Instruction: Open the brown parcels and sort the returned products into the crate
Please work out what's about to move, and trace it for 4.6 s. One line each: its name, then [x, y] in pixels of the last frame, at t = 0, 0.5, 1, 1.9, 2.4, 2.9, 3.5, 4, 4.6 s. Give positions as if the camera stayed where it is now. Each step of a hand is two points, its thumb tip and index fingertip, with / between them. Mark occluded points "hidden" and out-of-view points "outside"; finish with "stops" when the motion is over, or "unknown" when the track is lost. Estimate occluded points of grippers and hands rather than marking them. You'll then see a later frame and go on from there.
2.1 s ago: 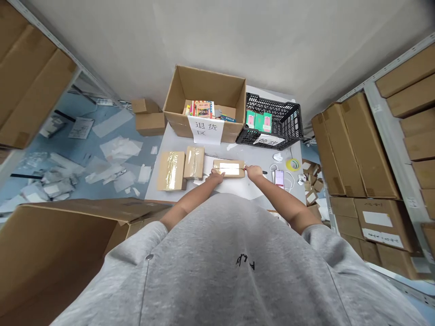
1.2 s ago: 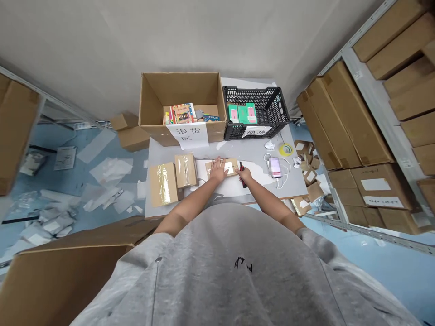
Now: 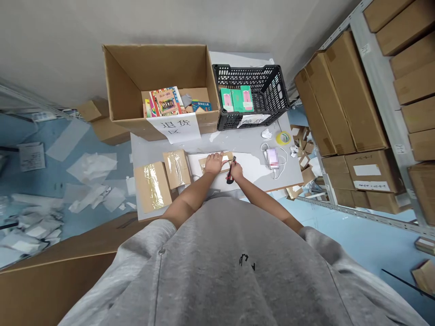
red and black utility knife: [231, 172] [230, 174] [234, 175] [238, 170] [236, 158] [239, 165] [238, 166] [241, 170] [237, 162]
left hand: [226, 161]/[222, 153] [227, 159]/[222, 152] [229, 160]/[226, 151] [228, 158]/[230, 151] [232, 173]/[228, 162] [234, 172]/[227, 163] [233, 173]/[228, 165] [233, 172]/[228, 159] [215, 151]/[207, 145]
right hand: [232, 162]/[230, 167] [231, 162]/[229, 167] [235, 163]/[231, 168] [237, 159]/[235, 164] [228, 157]/[233, 157] [238, 165]/[235, 162] [237, 166]/[234, 163] [239, 168]/[237, 165] [228, 172]/[237, 156]

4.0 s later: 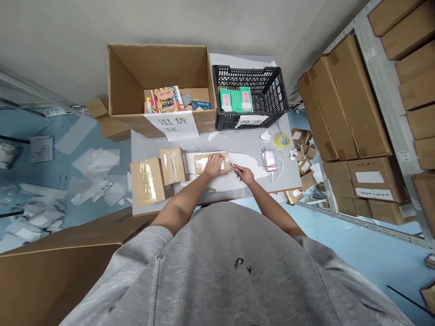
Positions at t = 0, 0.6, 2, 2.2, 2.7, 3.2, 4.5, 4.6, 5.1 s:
red and black utility knife: [237, 170] [234, 162] [229, 168] [228, 167] [225, 163] [224, 161] [230, 157] [231, 158] [235, 165]
left hand: [228, 171]/[225, 159] [212, 150]/[205, 144] [221, 159]/[216, 149] [221, 158]/[216, 149] [220, 156]/[215, 149] [219, 155]/[214, 148] [226, 171]/[223, 162] stops
right hand: [236, 168]/[233, 165] [223, 171]/[234, 156] [230, 161]/[229, 157] [226, 162]/[229, 156] [224, 161]/[228, 156] [224, 161]/[227, 156] [225, 158]/[228, 152] [228, 157]/[229, 151] [234, 167]/[232, 161]

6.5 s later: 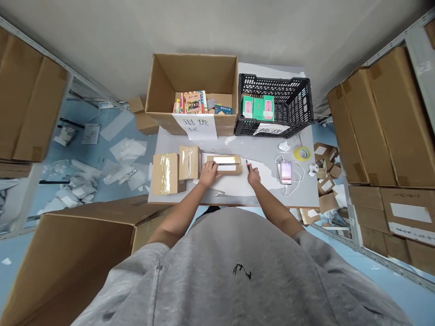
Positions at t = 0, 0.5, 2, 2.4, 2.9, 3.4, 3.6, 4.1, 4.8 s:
left hand: [221, 174]/[219, 166] [218, 176]/[218, 176] [205, 165]/[207, 164] [209, 168]/[205, 156] [210, 166]/[208, 160] [209, 167]/[207, 156] [209, 166]/[205, 156] [218, 162]/[220, 150] [224, 163]/[220, 148]
right hand: [249, 174]/[251, 165] [233, 169]/[230, 170] [248, 162]/[248, 157] [245, 165]/[248, 153] [242, 166]/[245, 155] [242, 169]/[241, 156] [243, 170]/[240, 155] [242, 167]/[239, 152] [241, 166]/[239, 151]

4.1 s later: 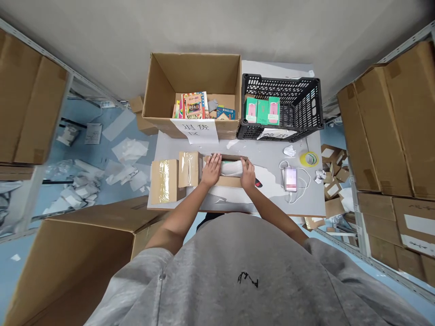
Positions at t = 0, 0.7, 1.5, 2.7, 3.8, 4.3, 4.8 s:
long brown cardboard parcel: [228, 170] [230, 169] [229, 170] [229, 169] [224, 174] [222, 182] [222, 182]
green and pink product box: hidden hidden hidden [235, 168] [218, 159] [212, 159] [209, 155]
white packing wrap: [231, 168] [231, 168] [231, 168] hidden [221, 178] [223, 177] hidden
left hand: [220, 169]/[222, 156] [226, 169]/[222, 153] [224, 169]/[219, 158] [232, 175]/[233, 167] [220, 167]/[213, 158] [216, 162]/[207, 158] [214, 161]/[202, 155]
right hand: [245, 174]/[242, 158] [244, 172]/[242, 157] [239, 179]/[237, 158] [238, 181]/[242, 175] [228, 182]/[232, 171] [230, 175]/[227, 172] unknown

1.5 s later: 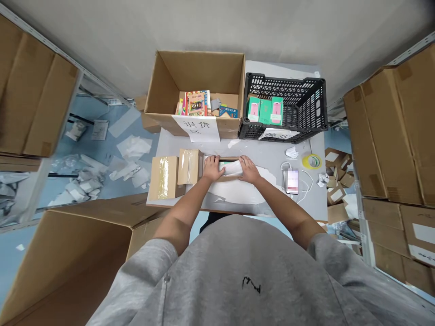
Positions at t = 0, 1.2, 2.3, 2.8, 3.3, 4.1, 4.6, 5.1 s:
long brown cardboard parcel: [228, 168] [228, 167] [223, 172] [220, 180] stops
green and pink product box: hidden [235, 168] [218, 158] [212, 157] [209, 153] [220, 162] [221, 165] [222, 169]
white packing wrap: [231, 168] hidden [221, 178] [223, 176] hidden hidden hidden hidden
left hand: [224, 168]/[219, 157] [232, 174]/[233, 167] [220, 166]/[212, 157] [216, 160]/[206, 155] [213, 159]/[201, 152] [221, 167]/[215, 152] [222, 170]/[217, 153] [223, 172]/[220, 156]
right hand: [238, 179]/[237, 157] [237, 181]/[242, 175] [227, 182]/[231, 170] [230, 175]/[226, 171] unknown

